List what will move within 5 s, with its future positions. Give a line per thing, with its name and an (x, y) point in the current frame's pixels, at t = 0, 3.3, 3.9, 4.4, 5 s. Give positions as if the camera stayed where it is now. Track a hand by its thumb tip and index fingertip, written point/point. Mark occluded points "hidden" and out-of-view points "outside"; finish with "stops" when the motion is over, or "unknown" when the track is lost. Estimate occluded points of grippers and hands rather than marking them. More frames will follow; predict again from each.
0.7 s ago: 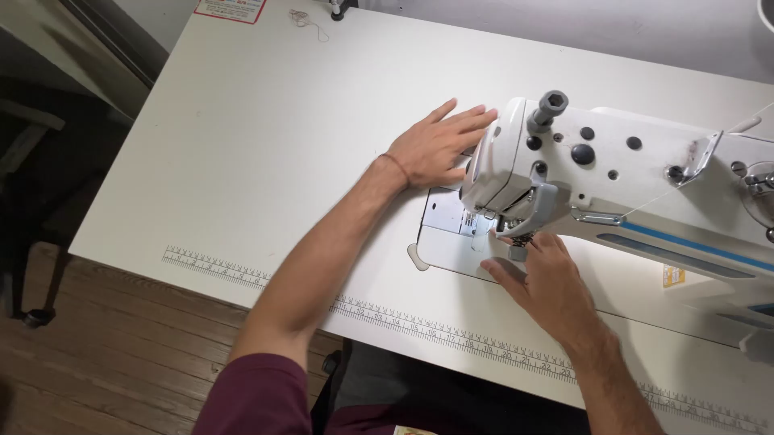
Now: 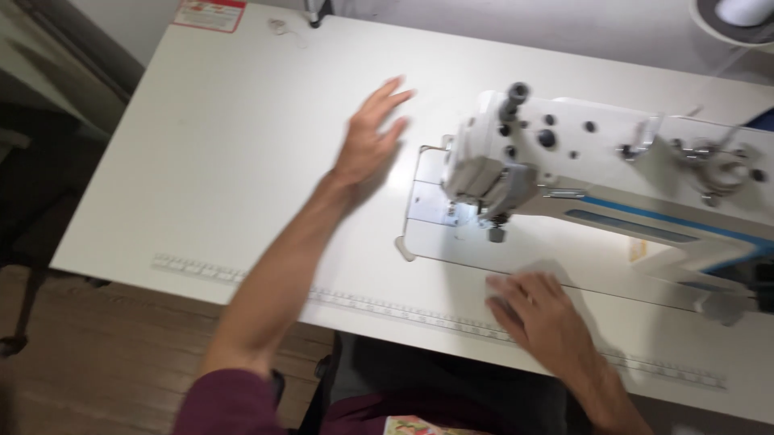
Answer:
left hand: (405, 121)/(415, 90) outside outside outside unknown

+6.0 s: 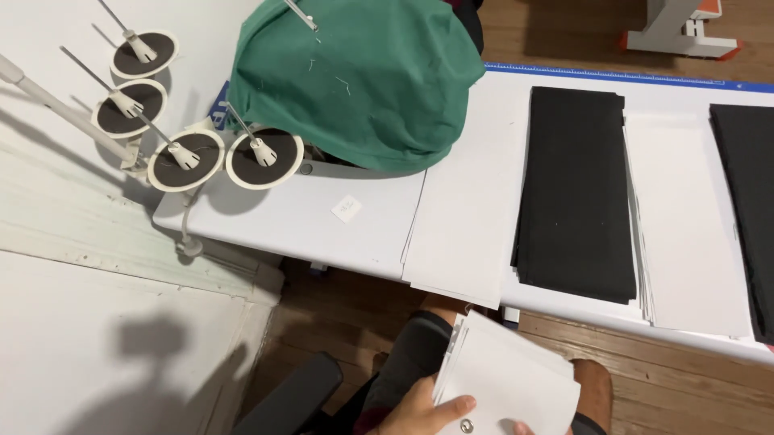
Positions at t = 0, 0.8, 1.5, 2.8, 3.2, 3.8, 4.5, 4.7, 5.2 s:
thick stack of white eyelet fabric pieces: (505, 387) (375, 255) (354, 217) hidden hidden (357, 211) stops
left hand: (473, 399)/(474, 368) (300, 237)/(303, 206) (347, 270)/(367, 224) unknown
right hand: (516, 404)/(539, 381) (377, 227)/(407, 209) (517, 241)/(530, 211) outside outside outside (754, 287)/outside outside (737, 271)/outside

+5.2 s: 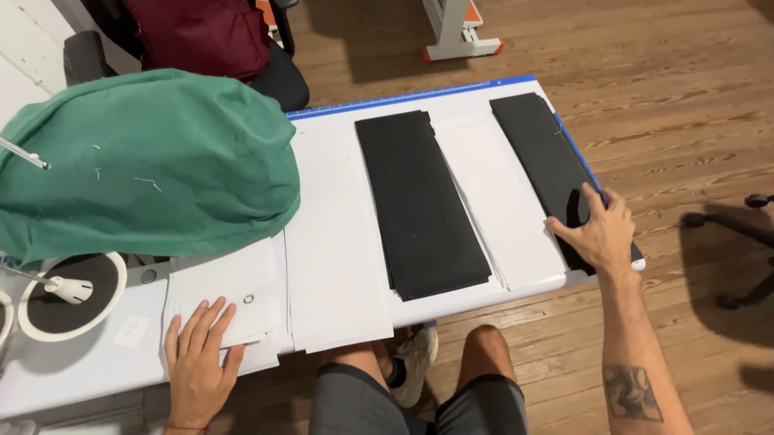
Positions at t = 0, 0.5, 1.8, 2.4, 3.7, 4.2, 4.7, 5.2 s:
thick stack of white eyelet fabric pieces: (225, 304) (225, 305) (233, 310) (232, 320) hidden hidden (216, 322) (216, 322)
thin bunch of white eyelet fabric pieces: hidden hidden hidden (238, 285) hidden (273, 302) (297, 358) (315, 360)
left hand: (240, 343)/(232, 308) (244, 344)/(234, 308) (251, 339)/(248, 306) (216, 319)/(220, 308) unknown
right hand: (550, 223)/(583, 187) (551, 217)/(588, 187) (309, 317)/(315, 257) (314, 313)/(319, 271) (296, 301)/(292, 293) (281, 351)/(269, 309) (319, 339)/(333, 300) (341, 340)/(352, 311)

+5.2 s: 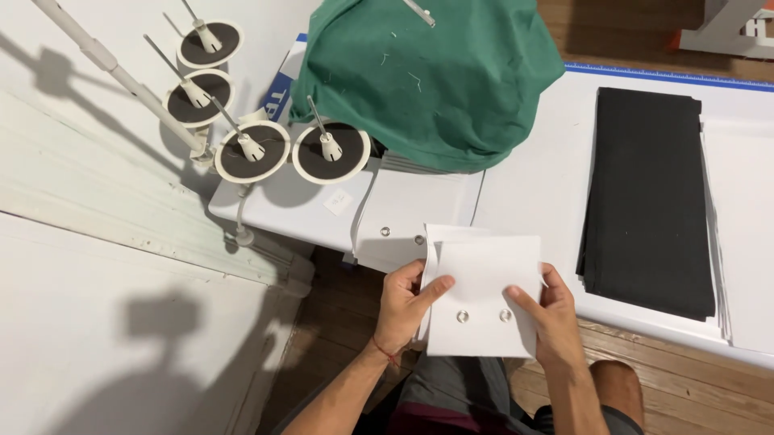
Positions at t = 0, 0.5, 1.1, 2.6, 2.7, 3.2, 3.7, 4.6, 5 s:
thin bunch of white eyelet fabric pieces: (483, 294) (509, 329) (553, 350) outside outside outside outside outside outside
left hand: (451, 279)/(451, 272) (476, 315)/(476, 306) (524, 325)/(524, 329) (496, 250)/(534, 233) (503, 248)/(536, 243) (504, 271)/(498, 264) (515, 263)/(501, 272) (504, 279)/(515, 255) (504, 246)/(493, 251)
right hand: (509, 290)/(525, 269) (531, 321)/(541, 280) (582, 334)/(594, 310) outside/(765, 411) outside/(762, 409) outside/(760, 407) outside/(738, 402) outside/(740, 406) (743, 414)/(725, 400)

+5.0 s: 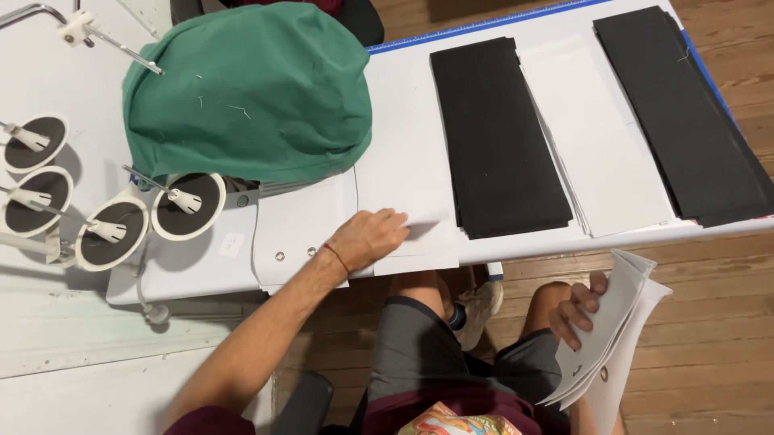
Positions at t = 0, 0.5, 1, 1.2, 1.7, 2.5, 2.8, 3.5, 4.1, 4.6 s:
thin bunch of white eyelet fabric pieces: (608, 336) (586, 335) (594, 336) (591, 333) (589, 334) (589, 337) (590, 339) (578, 334) (556, 355) outside
bunch of long white fabric strips: (405, 162) (409, 161) (408, 162) (408, 161) (408, 162) (408, 160) (407, 161) (407, 161) (408, 169) (433, 219)
left hand: (397, 230)/(389, 237) (412, 230)/(409, 234) (407, 235)/(402, 238) (406, 238)/(400, 237) (403, 234)/(410, 233) (415, 243)/(403, 239) (409, 233)/(408, 226) (410, 243)/(415, 221) (400, 226)/(412, 216) (389, 206)/(405, 175)
right hand: (617, 297)/(596, 292) (599, 288)/(580, 291) (610, 290)/(589, 292) (608, 287)/(587, 289) (610, 289)/(588, 288) (599, 296)/(590, 295) (603, 300)/(590, 294) (577, 314)/(579, 281) (573, 329)/(572, 314) outside

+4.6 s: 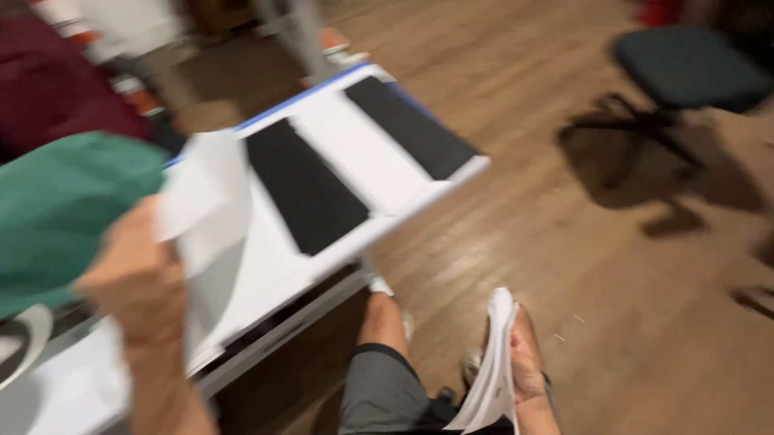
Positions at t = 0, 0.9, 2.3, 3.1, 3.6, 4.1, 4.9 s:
thin bunch of white eyelet fabric pieces: (490, 369) outside hidden hidden hidden outside hidden
bunch of long white fabric strips: (208, 224) outside outside outside outside outside outside
left hand: (164, 225)/(166, 199) outside outside outside outside outside outside
right hand: (492, 325)/(501, 309) outside unknown

